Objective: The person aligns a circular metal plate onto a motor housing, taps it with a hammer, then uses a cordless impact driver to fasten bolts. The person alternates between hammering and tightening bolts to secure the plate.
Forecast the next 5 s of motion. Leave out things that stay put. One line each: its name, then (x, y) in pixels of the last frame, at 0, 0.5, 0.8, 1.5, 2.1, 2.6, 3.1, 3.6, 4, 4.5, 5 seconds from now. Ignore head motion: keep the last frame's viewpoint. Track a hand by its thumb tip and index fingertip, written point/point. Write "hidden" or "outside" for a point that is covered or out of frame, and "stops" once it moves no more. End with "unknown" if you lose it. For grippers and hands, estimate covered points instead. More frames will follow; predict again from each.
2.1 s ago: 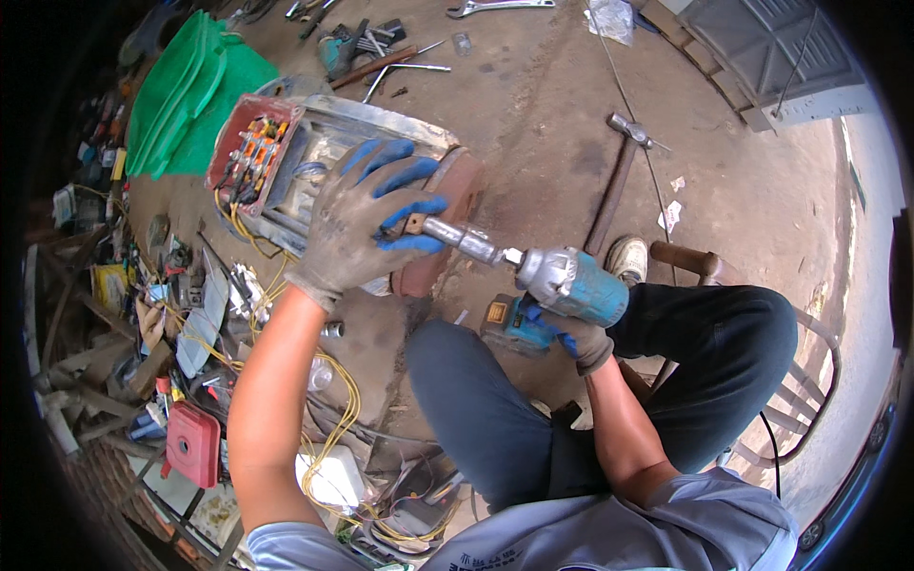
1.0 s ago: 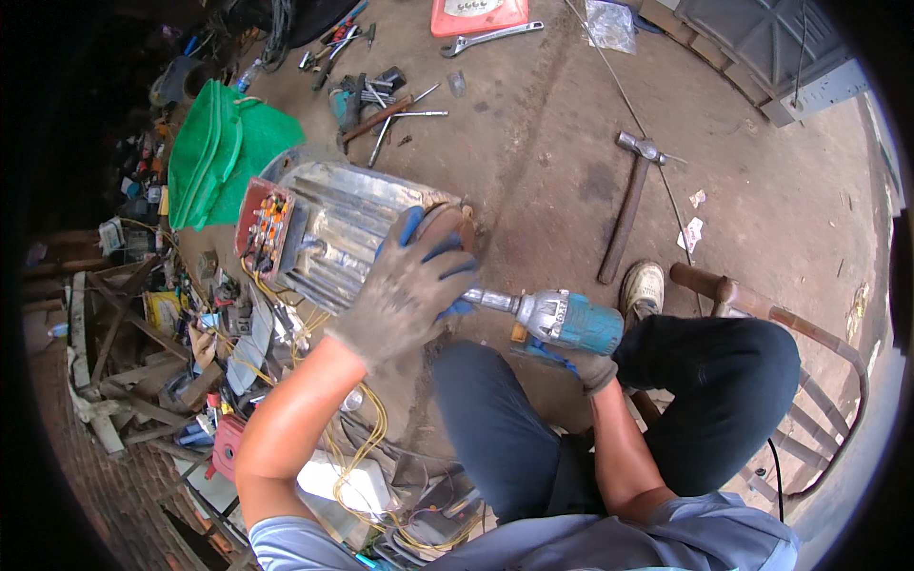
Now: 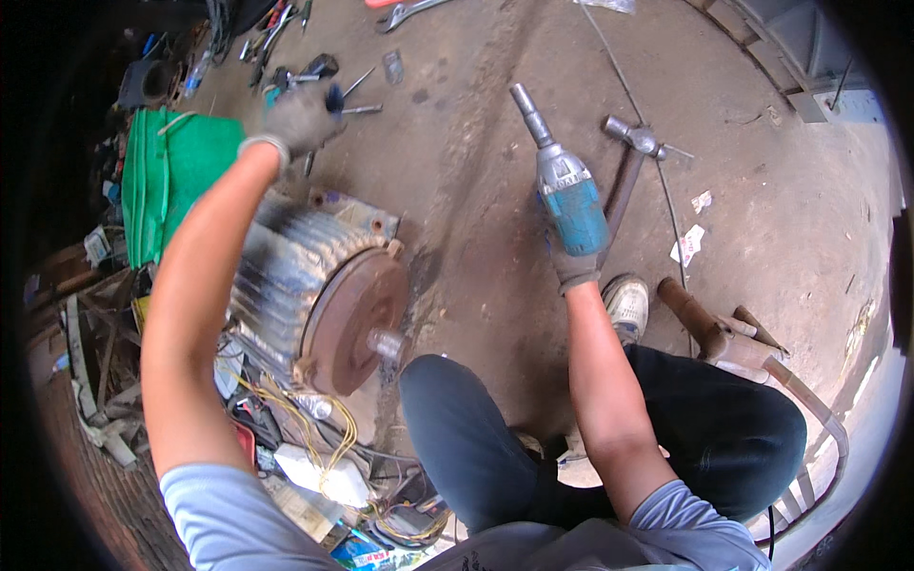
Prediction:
teal cordless impact driver: (573, 207) (447, 148) (445, 167) stops
long steel socket: (530, 114) (459, 76) (453, 92) stops
left hand: (325, 122)/(320, 111) (286, 442)/(295, 404) (417, 363)/(423, 350) (406, 331)/(406, 323) (377, 352)/(366, 341) (362, 359)/(359, 339) (343, 368)/(338, 352) (213, 386)/(197, 355) (300, 331)/(290, 307) (308, 354)/(300, 331) (284, 351)/(283, 325)
right hand: (538, 188)/(535, 161) (467, 170)/(489, 121) (486, 239)/(496, 216) (417, 349)/(414, 326) (407, 331)/(406, 326) (402, 329)/(404, 329) (401, 332)/(401, 324) (407, 339)/(410, 338) (363, 154)/(373, 153) (324, 140)/(327, 135) (436, 231)/(438, 230)

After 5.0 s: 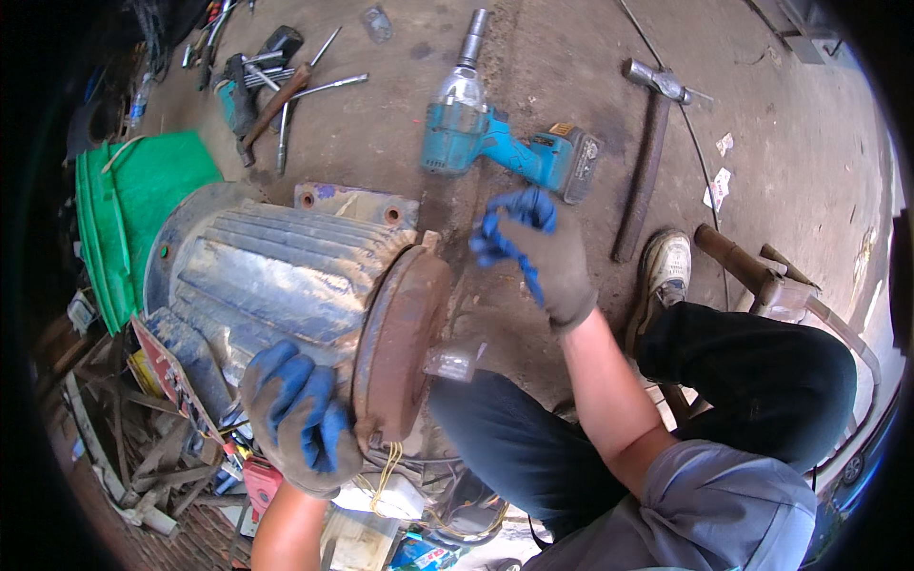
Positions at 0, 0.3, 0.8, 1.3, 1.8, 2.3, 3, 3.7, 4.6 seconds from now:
ball-peen hammer: (647, 157) (647, 157) (647, 157) (647, 157) (647, 157) (647, 157) (647, 157) (637, 198) (450, 496)
left hand: (327, 409)/(318, 378) (324, 414)/(311, 381) (326, 421)/(313, 398) (326, 417)/(313, 388) (324, 419)/(311, 385) (322, 411)/(310, 376) (312, 396)/(301, 364) (333, 289)/(325, 253) (342, 250)/(329, 225)
right hand: (482, 213)/(480, 211) (451, 248)/(447, 246) (443, 265)/(440, 251) (436, 259)/(446, 258) (445, 246)/(447, 254) (444, 233)/(448, 249) (446, 213)/(452, 210) (624, 164)/(623, 170) (437, 474)/(435, 473)

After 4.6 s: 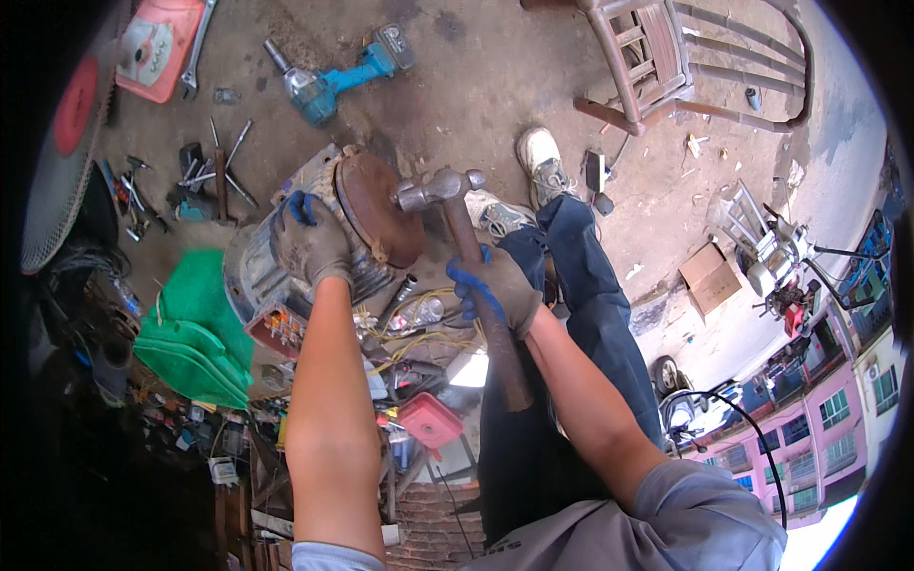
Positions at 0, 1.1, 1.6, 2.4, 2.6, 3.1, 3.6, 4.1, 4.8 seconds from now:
ball-peen hammer: (473, 271) (479, 270) (563, 186) (457, 283) (502, 258) (487, 252) (538, 224) (499, 134) (489, 60)
right hand: (452, 262)/(457, 266) (478, 242)/(479, 241) (541, 169)/(538, 174) (447, 271)/(454, 271) (478, 245)/(479, 250) (476, 238)/(482, 238) (526, 196)/(529, 201) (476, 120)/(476, 122) (358, 86)/(330, 49)

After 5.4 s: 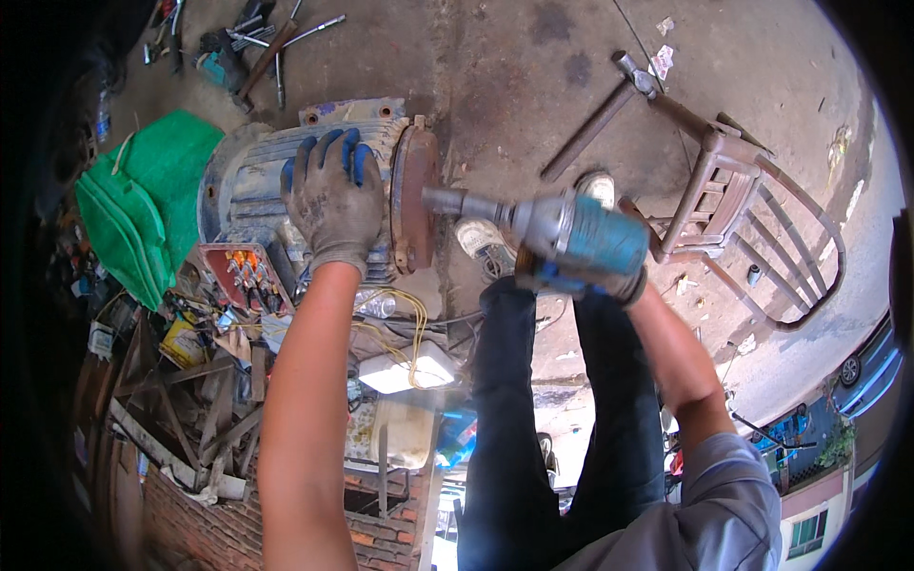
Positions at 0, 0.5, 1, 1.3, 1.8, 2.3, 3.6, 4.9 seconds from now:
teal cordless impact driver: (583, 240) (534, 267) (534, 260) (536, 257) (532, 261) (561, 222) (521, 266) (531, 143)
long steel socket: (460, 203) (448, 251) (443, 248) (443, 245) (438, 250) (438, 257) (427, 259) (452, 128)
left hand: (365, 151)/(349, 133) (360, 146)/(345, 129) (365, 146)/(347, 128) (367, 147)/(347, 128) (366, 149)/(348, 131) (365, 157)/(349, 135) (368, 166)/(355, 139) (387, 175)/(369, 138)
right hand: (541, 262)/(536, 231) (512, 298)/(494, 281) (512, 293)/(505, 259) (512, 292)/(504, 259) (514, 295)/(508, 257) (541, 254)/(524, 219) (500, 293)/(492, 257) (507, 170)/(495, 167)

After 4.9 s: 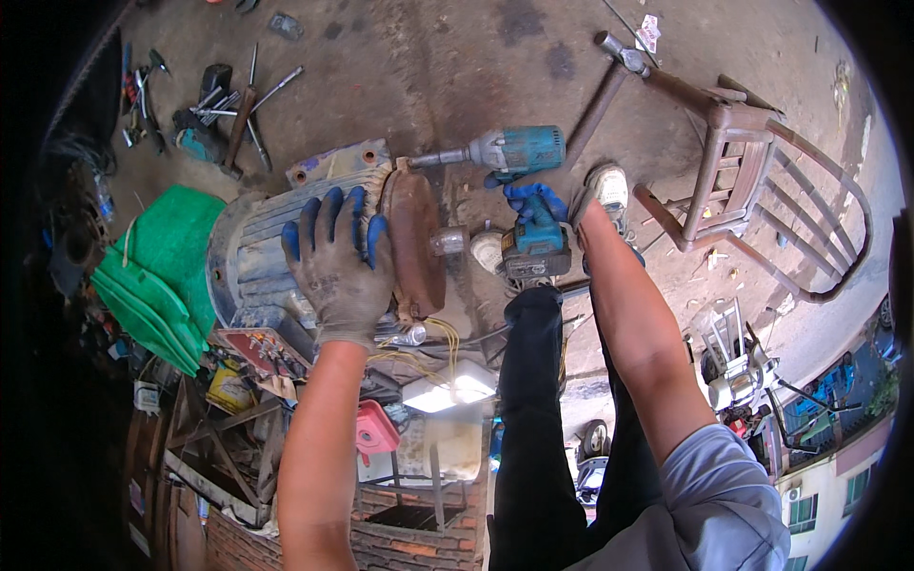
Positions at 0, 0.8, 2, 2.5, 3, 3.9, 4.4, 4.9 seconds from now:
teal cordless impact driver: (523, 160) (516, 159) (558, 231) (587, 249) (565, 265) (518, 254) (517, 254) (529, 250)
long steel socket: (438, 158) (435, 159) hidden (502, 206) (486, 227) (463, 259) stops
left hand: (379, 229)/(352, 196) (375, 231)/(354, 195) (422, 145)/(415, 125) (480, 217)/(499, 191) (520, 269)/(524, 241) (441, 252)/(455, 243) (441, 251)/(452, 237) (462, 251)/(472, 238)
right hand: (504, 191)/(493, 188) (502, 191)/(487, 181) (527, 240)/(515, 222) (546, 259)/(539, 223) (537, 278)/(526, 263) (501, 272)/(494, 269) (499, 272)/(493, 269) (519, 270)/(514, 252)

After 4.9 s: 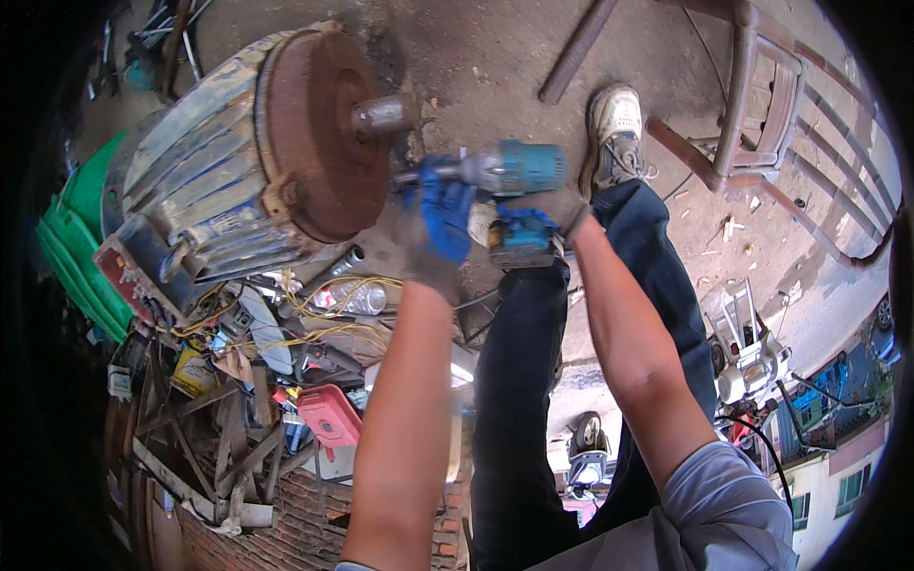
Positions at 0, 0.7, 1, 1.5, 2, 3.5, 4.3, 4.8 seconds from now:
teal cordless impact driver: (517, 174) hidden outside hidden hidden hidden hidden hidden
ball-peen hammer: (580, 43) (580, 43) (580, 43) (596, 31) (594, 41) (570, 210) (465, 304) (434, 233)
left hand: (423, 171)/(439, 157) (253, 96)/(237, 66) (261, 97)/(246, 65) (238, 106)/(235, 71) (240, 97)/(239, 69) (270, 95)/(259, 64) (308, 87)/(256, 59) (312, 93)/(257, 63)
right hand: (505, 208)/(498, 188) outside outside (581, 16)/(607, 29) (579, 26)/(588, 39) (513, 199)/(516, 216) (431, 352)/(441, 349) (392, 235)/(407, 243)

